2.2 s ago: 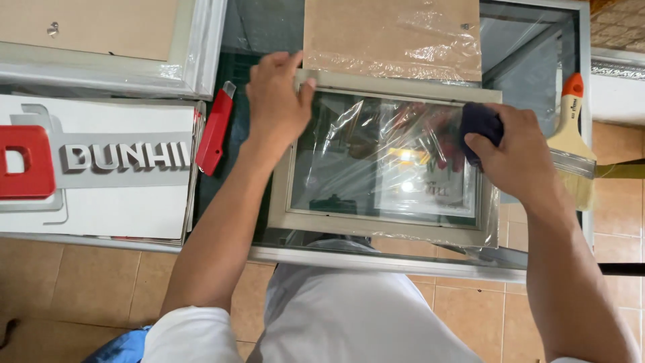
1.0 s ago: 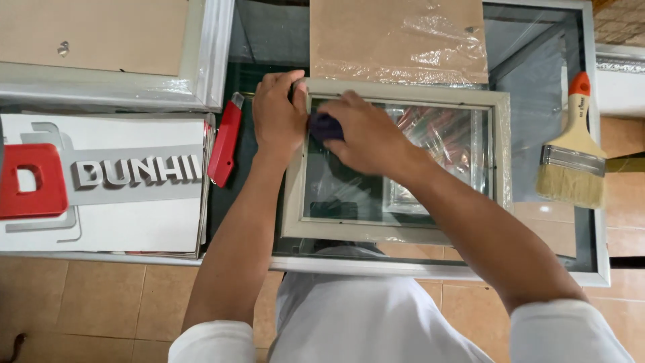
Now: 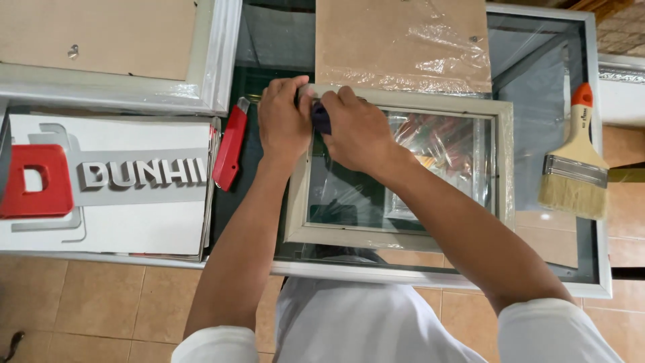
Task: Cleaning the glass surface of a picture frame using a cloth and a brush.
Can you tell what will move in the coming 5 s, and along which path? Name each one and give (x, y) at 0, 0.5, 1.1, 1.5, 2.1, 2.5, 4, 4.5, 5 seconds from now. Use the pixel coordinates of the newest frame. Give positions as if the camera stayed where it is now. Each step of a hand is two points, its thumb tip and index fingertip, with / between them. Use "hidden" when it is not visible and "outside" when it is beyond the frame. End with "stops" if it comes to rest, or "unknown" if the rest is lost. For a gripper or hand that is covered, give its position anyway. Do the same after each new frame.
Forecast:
dark navy cloth: (321, 116) (480, 142) (348, 118) (418, 130) (380, 213) (429, 198) (331, 115) (389, 147) (358, 137)
left hand: (309, 91)/(307, 81) (261, 62)/(166, 57) (312, 91)/(316, 81) (314, 96)/(315, 83) (320, 94)/(315, 84) (321, 91)/(315, 85) (314, 89)/(319, 84) (346, 102)/(346, 76) (372, 131)/(359, 111)
right hand: (330, 132)/(331, 106) (476, 157)/(488, 134) (351, 135)/(357, 109) (416, 146)/(428, 126) (393, 234)/(372, 212) (429, 218)/(425, 186) (334, 128)/(333, 104) (410, 148)/(404, 136) (449, 129)/(468, 103)

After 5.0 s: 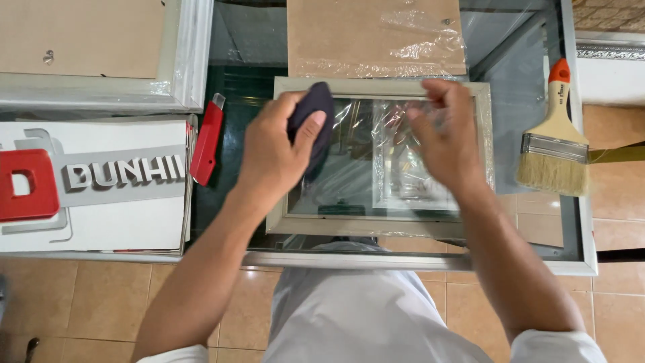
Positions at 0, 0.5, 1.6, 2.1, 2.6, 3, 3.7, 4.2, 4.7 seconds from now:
dark navy cloth: (313, 123) (385, 112) (463, 210) (498, 44) (517, 34) stops
wide paintbrush with orange-tipped handle: (556, 130) (556, 130) (556, 130) (556, 130) (556, 130) (569, 101) (516, 98) (363, 142) (344, 192)
left hand: (324, 115)/(313, 98) (395, 111)/(378, 106) (470, 208)/(474, 199) (368, 124)/(371, 90) (290, 98)/(285, 74) (283, 97)/(283, 80) (285, 93)/(280, 74) (287, 94)/(286, 79) (292, 96)/(284, 76)
right hand: (407, 110)/(423, 82) (493, 91)/(480, 83) (494, 102)/(480, 83) (487, 59)/(517, 15) (540, 102)/(580, 123) (617, 55)/(609, 58) (508, 101)/(503, 79) (340, 140)/(335, 119) (325, 194)/(322, 162)

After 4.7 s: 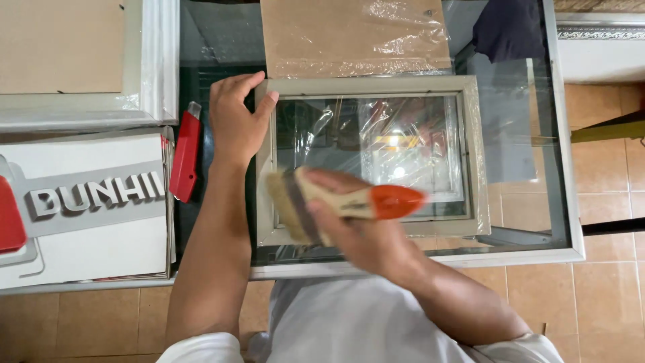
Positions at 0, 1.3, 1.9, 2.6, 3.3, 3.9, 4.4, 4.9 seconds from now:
wide paintbrush with orange-tipped handle: (335, 205) (425, 84) (355, 103) (312, 208) (324, 116) (485, 70) (431, 107) (337, 219)
left hand: (273, 98)/(262, 78) (272, 97)/(266, 78) (270, 99)/(264, 79) (252, 98)/(246, 69) (260, 94)/(238, 63) (272, 96)/(263, 80) (255, 94)/(256, 74) (270, 93)/(260, 77)
right hand: (315, 209)/(309, 174) (418, 109)/(409, 81) (348, 126)/(338, 113) (312, 235)/(290, 225) (355, 130)/(315, 109) (476, 70)/(478, 48) (408, 105)/(397, 90) (318, 230)/(306, 196)

